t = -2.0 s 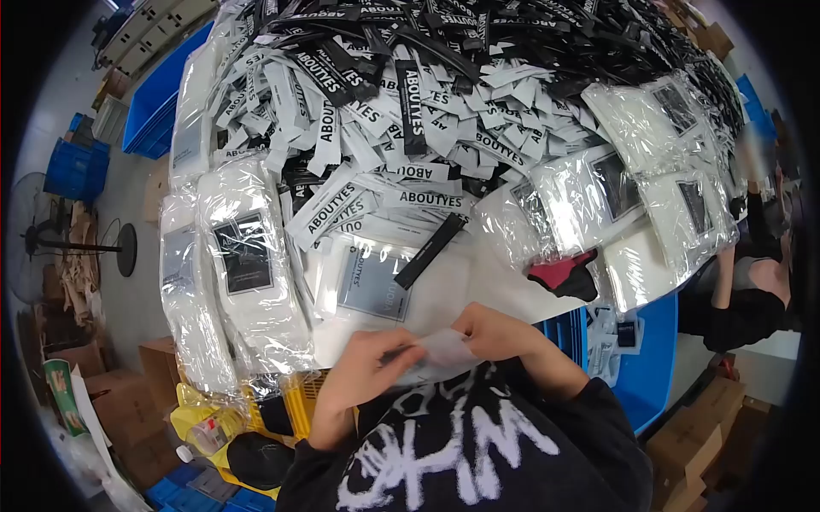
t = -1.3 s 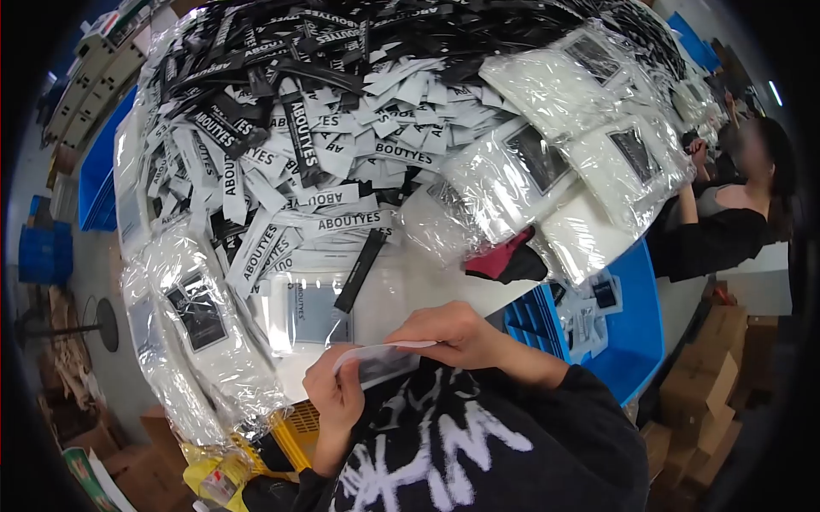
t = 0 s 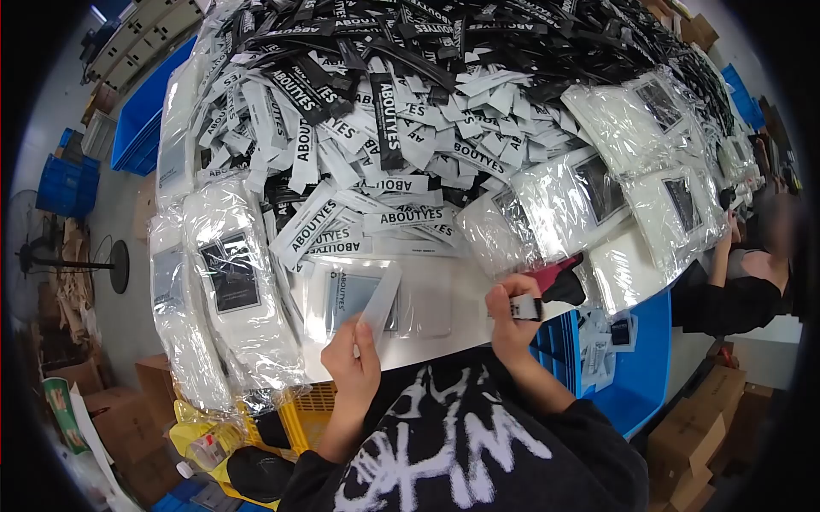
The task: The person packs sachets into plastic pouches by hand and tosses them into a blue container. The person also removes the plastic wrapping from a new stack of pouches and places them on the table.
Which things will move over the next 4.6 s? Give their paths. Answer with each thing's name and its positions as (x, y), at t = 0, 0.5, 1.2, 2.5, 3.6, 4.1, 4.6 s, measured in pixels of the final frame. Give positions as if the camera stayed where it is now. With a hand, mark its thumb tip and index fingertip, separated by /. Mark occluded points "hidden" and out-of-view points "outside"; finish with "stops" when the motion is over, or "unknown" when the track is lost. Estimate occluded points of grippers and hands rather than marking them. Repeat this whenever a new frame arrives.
frosted plastic pouch with label: (363, 298) (374, 305) (368, 328) (411, 344) (414, 369) (434, 353) (440, 371)
pair of black and white sachets: (524, 307) (460, 315) (416, 352) (526, 295) (479, 332) (465, 347) (445, 377)
left hand: (363, 323)/(366, 316) (424, 360)/(424, 336) (387, 352)/(388, 339) (445, 354)/(434, 317) (395, 337)/(397, 327) (412, 342)/(415, 333) (414, 347)/(419, 341)
right hand: (488, 288)/(491, 283) (433, 328)/(440, 328) (413, 363)/(397, 325) (503, 286)/(486, 279) (482, 311)/(471, 309) (468, 321)/(457, 314) (467, 365)/(454, 357)

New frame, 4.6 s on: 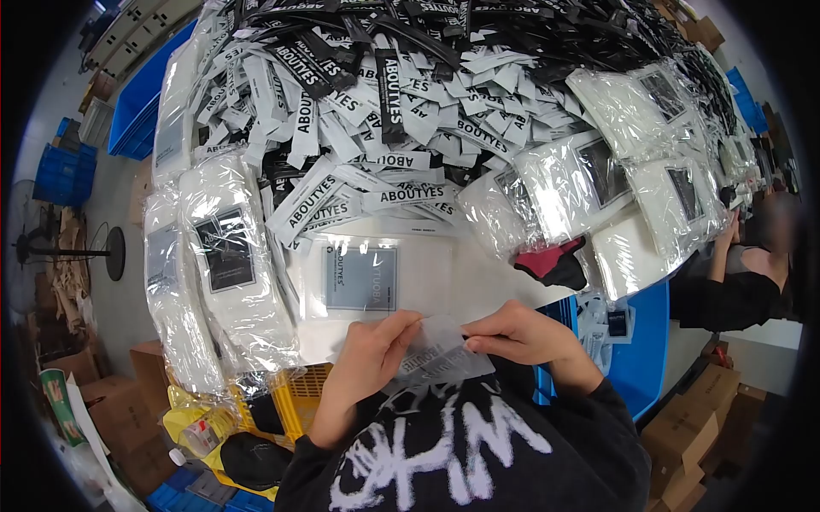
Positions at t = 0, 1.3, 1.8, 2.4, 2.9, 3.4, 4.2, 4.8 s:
frosted plastic pouch with label: (439, 353) (452, 324) hidden hidden hidden hidden hidden hidden
pair of black and white sachets: (445, 358) (459, 327) hidden hidden hidden hidden hidden hidden
frosted plastic pouch with label: (372, 276) (372, 276) (372, 276) (365, 274) (367, 278) (371, 282) (370, 313) (352, 305)
pair of black and white sachets: (389, 96) (389, 96) (389, 96) (382, 81) (476, 186) (492, 280) (433, 302) (405, 351)
left hand: (413, 327)/(419, 320) (444, 322)/(443, 314) (434, 315)/(422, 274) (391, 300)/(384, 296) (419, 326)/(402, 300) (396, 328)/(391, 327) (416, 333)/(410, 345) (399, 330)/(393, 328)
right hand: (469, 346)/(455, 337) (479, 315)/(468, 303) (432, 251)/(417, 216) (385, 88)/(402, 74) (464, 169)/(469, 132) (474, 259)/(476, 263) (415, 322)/(411, 314) (416, 332)/(401, 296)

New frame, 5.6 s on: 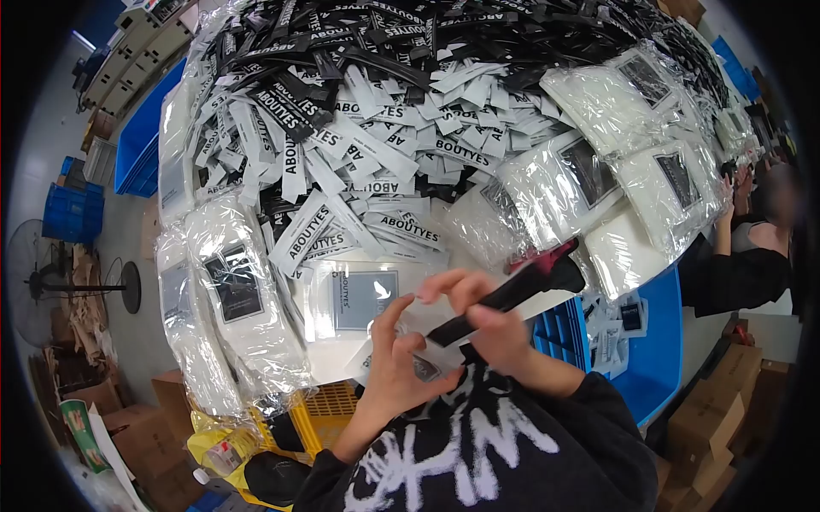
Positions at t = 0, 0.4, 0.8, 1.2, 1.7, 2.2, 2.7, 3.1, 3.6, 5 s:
frosted plastic pouch with label: (413, 346) (406, 361) (412, 364) (411, 356) (434, 346) hidden hidden hidden hidden hidden
pair of black and white sachets: (493, 303) (452, 307) (424, 360) (415, 363) (441, 350) hidden hidden hidden hidden hidden
frosted plastic pouch with label: (375, 298) (375, 298) (375, 298) (375, 298) (375, 298) (375, 298) (375, 298) (375, 298) (375, 298) (360, 313)
left hand: (453, 367)/(420, 340) (404, 355)/(385, 317) (395, 353)/(401, 343) (392, 351)/(395, 345) (429, 343)/(424, 338) (430, 338)/(417, 300) (426, 335)/(415, 301) (415, 324)/(413, 306) (410, 322)/(405, 300) (406, 344)/(400, 319)
right hand: (468, 311)/(462, 313) (425, 330)/(411, 304) (440, 349)/(430, 350) (437, 347)/(428, 341) (460, 328)/(448, 317) (445, 289)/(430, 256) (519, 343)/(519, 333) (387, 247)/(382, 229) (366, 233)/(364, 198) (366, 251)/(378, 215)

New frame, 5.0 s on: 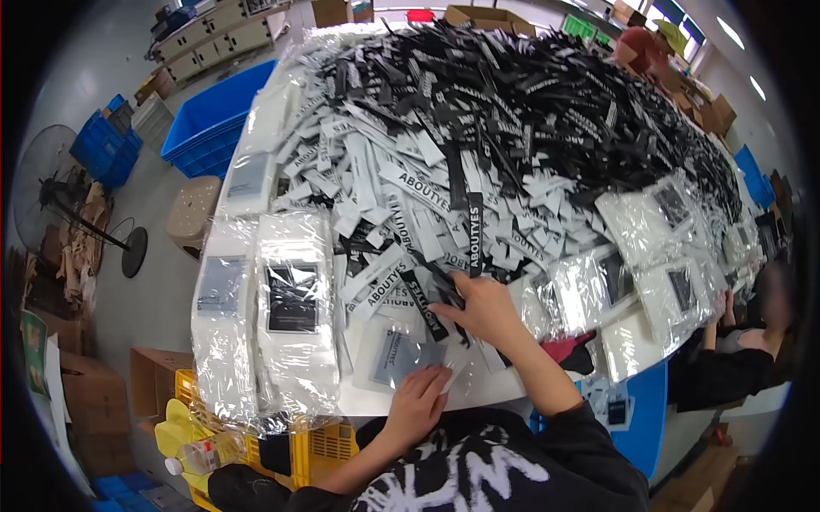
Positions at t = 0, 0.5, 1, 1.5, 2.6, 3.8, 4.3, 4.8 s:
frosted plastic pouch with label: (407, 358) (409, 353) (383, 356) (293, 402) (451, 388) (435, 381) (447, 393) (441, 395)
pair of black and white sachets: hidden (490, 298) (501, 368) (531, 357) (491, 412) (483, 407) (532, 369) (505, 374)
left hand: (444, 393)/(447, 370) (437, 377)/(439, 360) (383, 374)/(382, 358) (270, 466)/(228, 460) (476, 409)/(477, 395) (468, 402)/(464, 385) (489, 411)/(490, 376) (489, 406)/(484, 361)
right hand: (437, 306)/(452, 279) (482, 316)/(489, 285) (490, 389)/(492, 378) (509, 353)/(518, 357) (483, 412)/(478, 396) (491, 395)/(484, 368) (501, 378)/(503, 369) (503, 365)/(489, 357)

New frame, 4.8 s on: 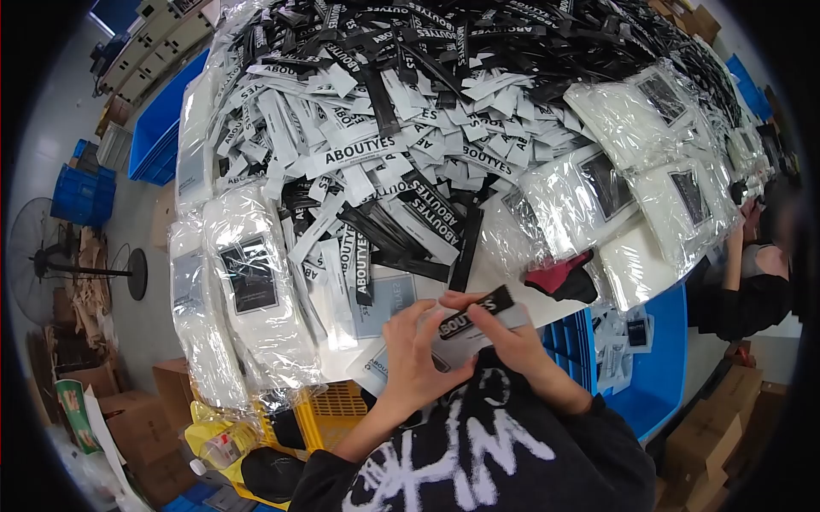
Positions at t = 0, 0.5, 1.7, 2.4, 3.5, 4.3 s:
frosted plastic pouch with label: (410, 352) (427, 351) (579, 350) hidden hidden hidden
pair of black and white sachets: (477, 320) (436, 340) (579, 350) hidden hidden hidden
frosted plastic pouch with label: (391, 303) (391, 303) (391, 303) (391, 303) (392, 314) (400, 367)
pair of black and white sachets: hidden hidden hidden (421, 222) (529, 319) (451, 379)
left hand: (470, 356)/(446, 309) (411, 335)/(410, 329) (460, 355)/(457, 322) outside (419, 342)/(417, 323) (441, 371)/(434, 356)
right hand: (471, 310)/(454, 302) (468, 326)/(458, 315) (578, 364)/(578, 339) (403, 240)/(407, 200) (507, 297)/(500, 305) (452, 381)/(440, 368)

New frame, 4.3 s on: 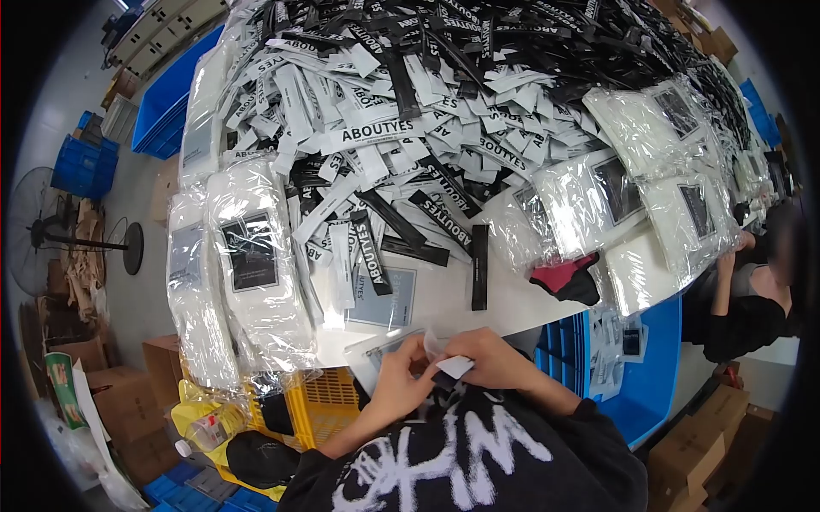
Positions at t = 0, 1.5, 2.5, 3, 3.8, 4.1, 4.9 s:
frosted plastic pouch with label: (400, 356) (388, 368) (420, 361) (438, 341) (447, 350) (496, 349) hidden
pair of black and white sachets: (451, 371) (506, 340) (492, 322) (445, 338) (450, 351) (497, 349) hidden
pair of black and white sachets: (479, 266) (479, 266) (479, 266) (479, 266) (479, 266) (479, 266) (443, 251)
left hand: (441, 363)/(435, 347) (467, 396)/(484, 375) (408, 334)/(410, 329) (412, 331)/(414, 322) (442, 342)/(434, 345) (478, 357)/(480, 347) (451, 341)/(442, 306)
right hand: (451, 374)/(440, 359) (458, 356)/(448, 336) (484, 316)/(475, 308) (478, 318)/(466, 295) (462, 352)/(454, 340) (510, 344)/(500, 334) (444, 262)/(443, 233)

